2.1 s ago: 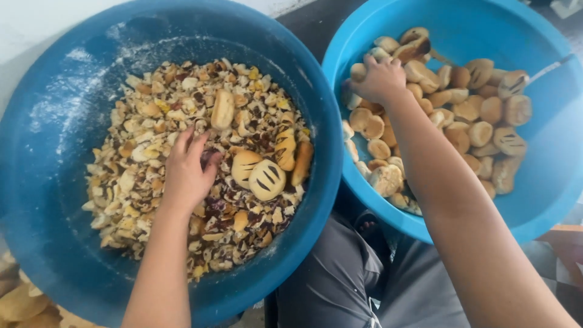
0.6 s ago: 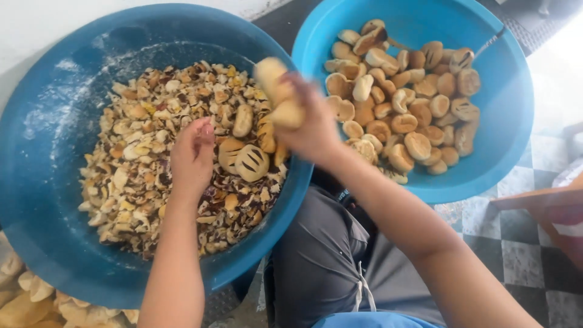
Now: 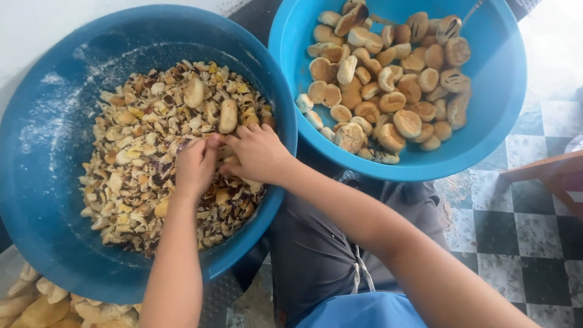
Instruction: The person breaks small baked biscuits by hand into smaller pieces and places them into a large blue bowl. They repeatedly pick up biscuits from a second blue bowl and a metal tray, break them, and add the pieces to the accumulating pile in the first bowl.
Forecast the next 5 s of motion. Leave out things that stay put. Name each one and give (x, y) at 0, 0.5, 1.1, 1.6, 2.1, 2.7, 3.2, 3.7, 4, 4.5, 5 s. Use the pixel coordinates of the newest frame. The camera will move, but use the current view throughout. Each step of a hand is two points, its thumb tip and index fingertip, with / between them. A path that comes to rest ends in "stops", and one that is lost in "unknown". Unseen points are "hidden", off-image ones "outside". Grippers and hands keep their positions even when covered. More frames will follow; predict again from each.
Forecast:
oblong golden biscuit: (230, 168) (239, 185) stops
yellow-filled pale biscuit: hidden (218, 149) (226, 137) (218, 139) (211, 140) (214, 147) (225, 158) (209, 147) (219, 153) (210, 146) (211, 160)
left hand: (218, 136)/(223, 142) (206, 148)/(211, 141) (249, 166)/(227, 123) (242, 148)/(228, 124) (230, 152)/(211, 132) (234, 157)/(225, 131) (226, 173)/(227, 153) (194, 141)/(204, 147) (202, 133)/(215, 155) (191, 122)/(210, 131) (184, 119)/(218, 152)
right hand: (221, 172)/(229, 142) (236, 167)/(235, 154) (231, 134)/(233, 115) (230, 125)/(221, 119) (218, 145)/(217, 127) (248, 99)/(242, 99) (231, 163)/(230, 148) (221, 152)/(204, 129) (229, 154)/(249, 156) (224, 143)/(210, 110) (228, 162)/(219, 155)

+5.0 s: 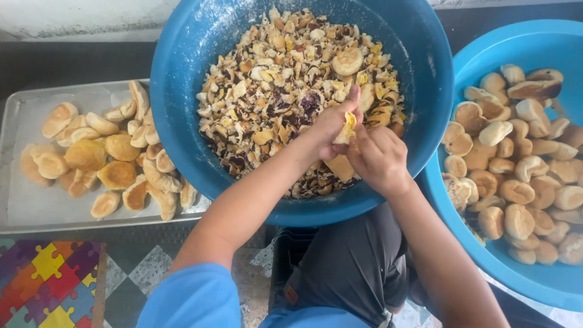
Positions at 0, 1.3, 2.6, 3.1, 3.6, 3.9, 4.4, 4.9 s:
yellow-filled pale biscuit: (345, 128) (344, 124) (356, 132) (356, 116) (358, 135) hidden hidden hidden
golden striped purple-filled biscuit: hidden hidden hidden hidden hidden hidden (339, 128) (352, 133)
left hand: (358, 81)/(358, 127) (336, 79)/(358, 111) (370, 100)/(357, 130) (370, 101)/(354, 109) (369, 89)/(369, 118) (348, 102)/(344, 76) (349, 122)/(345, 122) (367, 106)/(359, 122)
right hand: (354, 140)/(353, 129) (340, 137)/(348, 118) (360, 138)/(366, 150) (357, 128)/(369, 132) (359, 140)/(361, 143) (386, 130)/(403, 78) (380, 117)/(381, 106) (342, 145)/(367, 149)

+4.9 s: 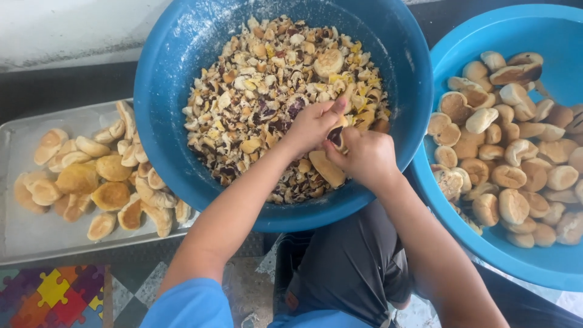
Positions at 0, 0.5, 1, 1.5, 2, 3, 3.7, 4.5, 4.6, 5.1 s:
golden striped purple-filled biscuit: (337, 133) (326, 118) (325, 122) (344, 139) (335, 129) (334, 110) (343, 124) (329, 110) (333, 114) (345, 126)
left hand: (348, 106)/(344, 122) (338, 83)/(345, 109) (334, 89)/(338, 104) (356, 101)/(362, 125) (340, 95)/(341, 120) (361, 110)/(348, 111) (353, 107)/(340, 115) (334, 78)/(327, 99) (350, 92)/(340, 108) (349, 100)/(347, 118)
right hand: (328, 146)/(353, 148) (376, 115)/(362, 101) (339, 130)/(348, 109) (364, 123)/(351, 122) (330, 140)/(342, 137) (333, 139)/(355, 152) (336, 129)/(352, 131) (332, 127)/(343, 102) (329, 134)/(343, 123) (344, 131)/(354, 145)

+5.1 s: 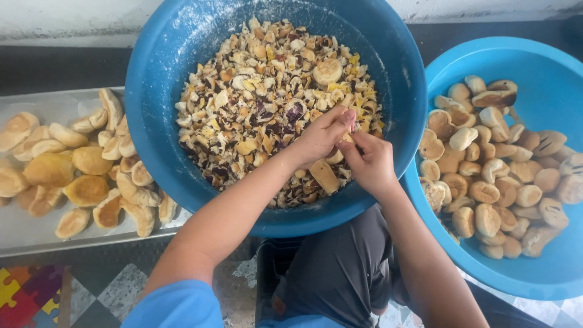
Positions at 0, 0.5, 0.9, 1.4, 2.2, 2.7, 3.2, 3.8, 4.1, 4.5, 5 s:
golden striped purple-filled biscuit: (346, 137) (338, 113) (345, 130) (326, 97) (351, 128) hidden hidden hidden hidden hidden hidden
pale striped purple-filled biscuit: (334, 155) (334, 155) (334, 155) (334, 155) (334, 155) (334, 155) (334, 155) (336, 114) (350, 116) (346, 137) (329, 131)
left hand: (354, 112)/(349, 129) (349, 97)/(327, 106) (361, 106)/(352, 119) (324, 78)/(329, 90) (352, 114)/(343, 119) (344, 111)/(345, 100) (334, 146)/(329, 136) (350, 122)/(334, 98) (364, 133)/(363, 93) (345, 118)/(346, 136) (331, 104)/(329, 121)
right hand: (344, 141)/(353, 156) (325, 138)/(347, 107) (337, 138)/(350, 144) (347, 132)/(357, 145) (351, 131)/(347, 146) (362, 122)/(356, 134) (358, 115)/(356, 138) (346, 119)/(356, 111) (355, 119)/(352, 132) (349, 133)/(354, 149) (354, 131)/(352, 101)

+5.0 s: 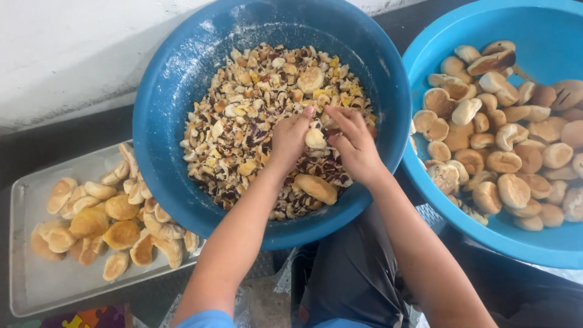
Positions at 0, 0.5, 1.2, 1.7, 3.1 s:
pale striped purple-filled biscuit: (316, 138) (339, 135) (325, 121) (329, 153) (297, 109)
left hand: (312, 112)/(317, 128) (336, 121)/(327, 148) (321, 108)/(321, 131) (325, 112)/(325, 148) (327, 107)/(309, 112)
right hand: (335, 133)/(327, 105) (348, 113)/(341, 126) (310, 151)/(319, 120) (341, 144)/(335, 155) (338, 131)/(335, 125)

